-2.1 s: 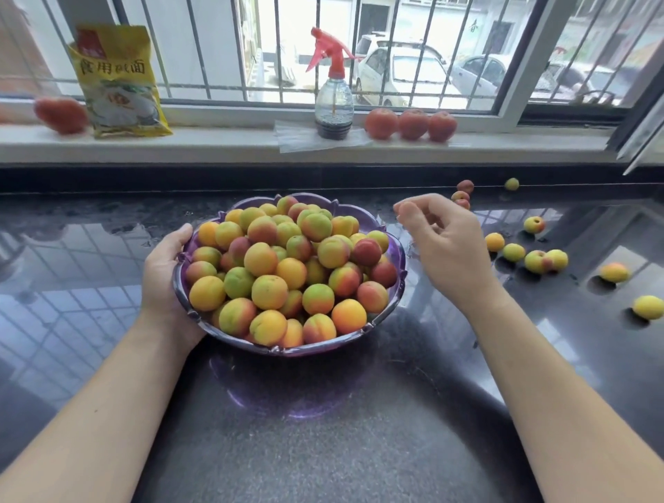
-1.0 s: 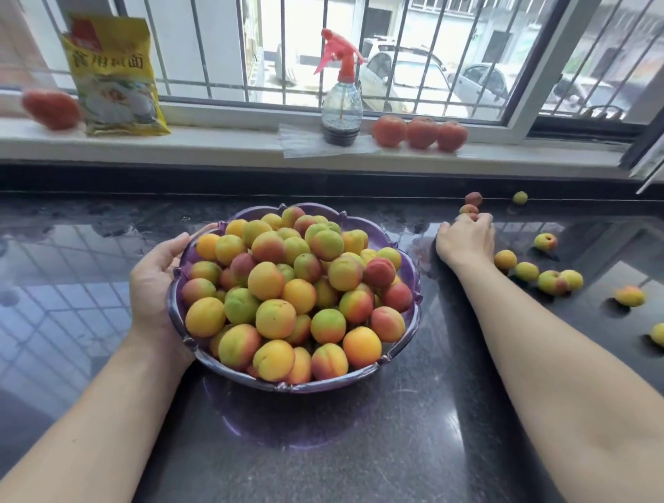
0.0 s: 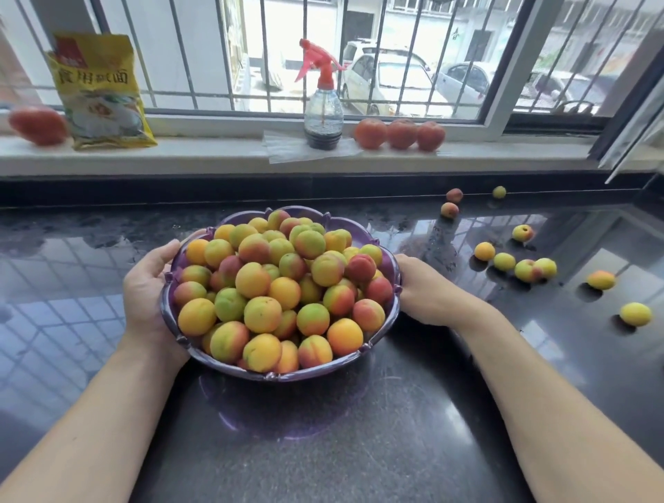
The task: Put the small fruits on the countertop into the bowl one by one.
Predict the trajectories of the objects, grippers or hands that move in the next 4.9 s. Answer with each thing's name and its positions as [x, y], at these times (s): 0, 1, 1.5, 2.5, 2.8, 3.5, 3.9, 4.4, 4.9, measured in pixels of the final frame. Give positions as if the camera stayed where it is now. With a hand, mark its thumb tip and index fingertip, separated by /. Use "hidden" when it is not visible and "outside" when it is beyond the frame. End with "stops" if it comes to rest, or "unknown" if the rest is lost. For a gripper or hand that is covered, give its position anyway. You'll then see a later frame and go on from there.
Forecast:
small red-orange apricot: hidden [360, 226] [352, 213] [351, 236] [347, 236] stops
red-green apricot: [449, 209] [449, 209] [449, 209] [449, 209] [449, 209] [419, 192] [401, 181] [330, 205] [328, 219]
right hand: [366, 293]/[357, 281] [359, 226]/[356, 217] [359, 218]/[355, 203] [350, 237]/[350, 228] [351, 233]/[348, 222] [435, 223]/[431, 214] [401, 176]/[396, 170] [327, 203]/[322, 188] [333, 206]/[328, 208]

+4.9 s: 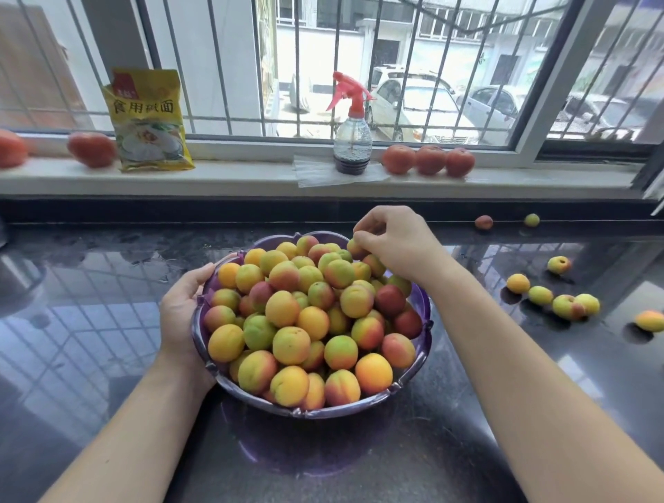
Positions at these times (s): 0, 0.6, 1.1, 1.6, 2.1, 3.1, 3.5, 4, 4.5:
orange apricot: [518, 283] [518, 283] [504, 274] [491, 265] [390, 266] [391, 268] [385, 275] stops
green apricot: [539, 296] [539, 296] [539, 296] [539, 296] [539, 296] [539, 296] [539, 296] [539, 296] [497, 298]
left hand: [220, 262]/[253, 271] [224, 261]/[249, 247] [218, 267]/[263, 264] [218, 267]/[265, 265] [218, 266]/[268, 266] [218, 267]/[262, 267] [217, 266]/[262, 266] [215, 273]/[261, 270] [203, 301]/[238, 285]
right hand: [361, 233]/[356, 235] [445, 247]/[429, 246] [511, 292]/[516, 272] [486, 265]/[492, 249] [387, 268]/[385, 250] [398, 252]/[391, 259] [391, 257]/[386, 263] [486, 292]/[470, 284] [543, 310]/[536, 299]

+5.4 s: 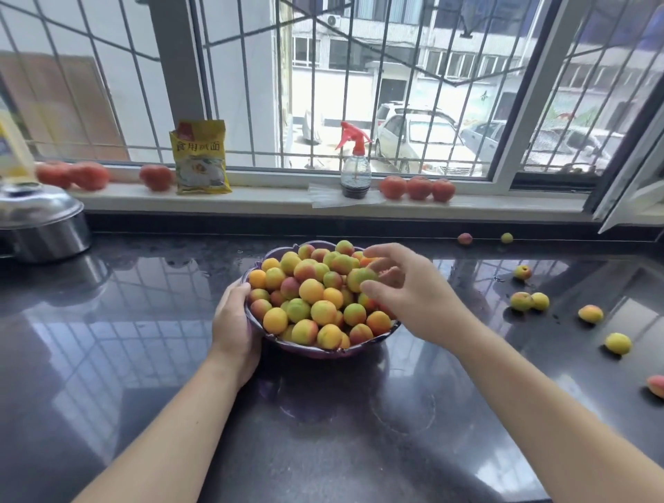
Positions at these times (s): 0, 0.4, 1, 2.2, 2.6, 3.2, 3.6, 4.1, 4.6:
green apricot: [360, 279] [354, 290] [374, 287] stops
green apricot with red blush: [521, 302] [521, 302] [521, 302] [508, 303] [463, 273] [338, 267] [336, 268] [358, 260] [358, 260]
left hand: [247, 281]/[260, 277] [247, 282]/[261, 276] [254, 298]/[264, 281] [257, 295]/[264, 284] [258, 294]/[266, 283] [258, 295]/[266, 283] [259, 294]/[266, 282] [263, 284]/[280, 275] [290, 266]/[300, 261]
right hand: [362, 285]/[361, 261] [351, 289]/[355, 276] [484, 329]/[479, 316] [491, 303]/[501, 294] [447, 265]/[444, 257] [332, 270]/[325, 248] [329, 265]/[327, 244] [460, 293]/[451, 287] [465, 252]/[461, 239]

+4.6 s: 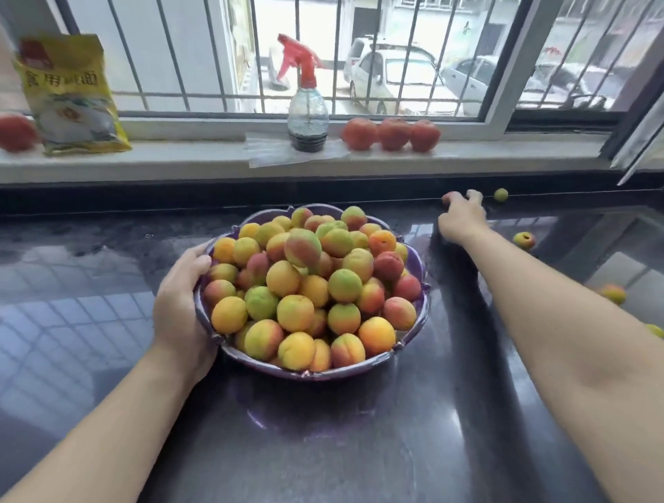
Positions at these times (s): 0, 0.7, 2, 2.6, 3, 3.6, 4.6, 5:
small dark red apricot: [449, 199] [436, 183] hidden hidden hidden hidden hidden hidden
left hand: [203, 261]/[226, 249] [204, 259]/[227, 246] [213, 319]/[190, 273] [177, 268]/[196, 248] [191, 265]/[226, 241] [215, 290]/[238, 264] [214, 313]/[243, 297] [215, 304]/[243, 294]
right hand: [452, 218]/[447, 200] [421, 181]/[423, 177] [272, 224]/[269, 220] [270, 189]/[264, 186] [538, 354]/[507, 334] [541, 281]/[533, 274] [283, 205]/[300, 203] [289, 220]/[311, 217]

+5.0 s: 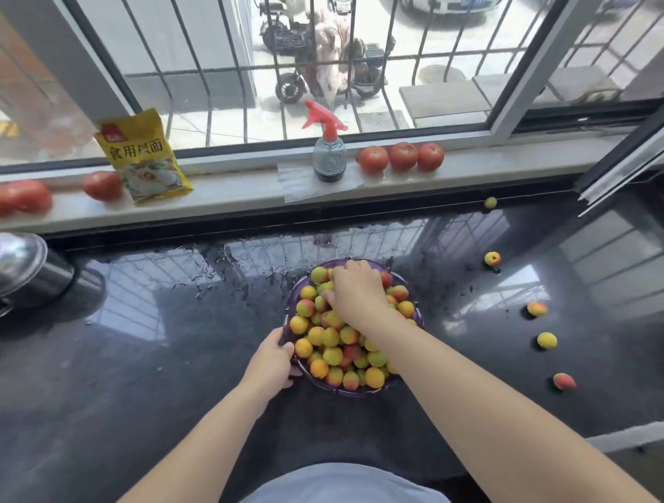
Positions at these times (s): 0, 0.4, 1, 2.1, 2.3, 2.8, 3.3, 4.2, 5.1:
yellow-red apricot with dark spot: [492, 258] [492, 258] [490, 258] [406, 330] stops
pink-red apricot: [563, 382] [563, 382] [563, 382] [563, 382] [563, 382] [563, 382] [563, 382] [379, 386] [348, 367]
left hand: [288, 342]/[300, 332] [287, 344]/[304, 344] [285, 346]/[304, 347] [287, 343]/[301, 350] [286, 342]/[301, 348] [286, 342]/[299, 350] [286, 344]/[296, 357] stops
right hand: [324, 287]/[337, 275] [457, 321]/[449, 312] [496, 268]/[494, 246] [403, 338]/[406, 325] [405, 331]/[406, 323] [442, 348]/[434, 330] [511, 409]/[508, 386] [374, 396]/[378, 380] [340, 378]/[350, 369]

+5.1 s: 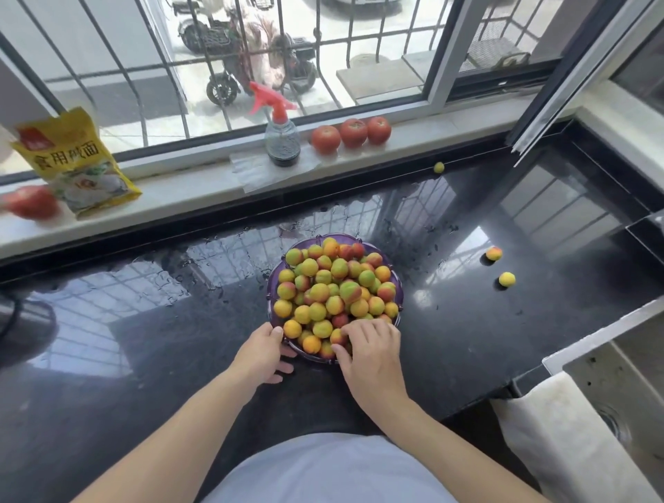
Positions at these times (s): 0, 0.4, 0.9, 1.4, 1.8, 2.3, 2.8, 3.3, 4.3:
yellow-orange apricot: [494, 253] [494, 253] [464, 252] [432, 250] [344, 266] [331, 281] [320, 294] stops
tiny green apricot: [439, 168] [439, 168] [439, 168] [439, 168] [439, 168] [439, 168] [439, 168] [439, 168] [420, 241]
left hand: [275, 326]/[287, 339] [276, 332]/[289, 335] [278, 335]/[296, 339] [277, 331]/[291, 342] [280, 329]/[296, 343] [256, 351]/[271, 351] [263, 307]/[282, 311] [266, 297]/[277, 302] [267, 297]/[284, 301]
right hand: [334, 347]/[342, 337] [429, 331]/[429, 318] [489, 264]/[488, 248] [426, 255]/[426, 244] [343, 275]/[342, 254] [303, 314]/[298, 302] [423, 262]/[415, 258] [437, 212]/[433, 203] [418, 245]/[417, 241]

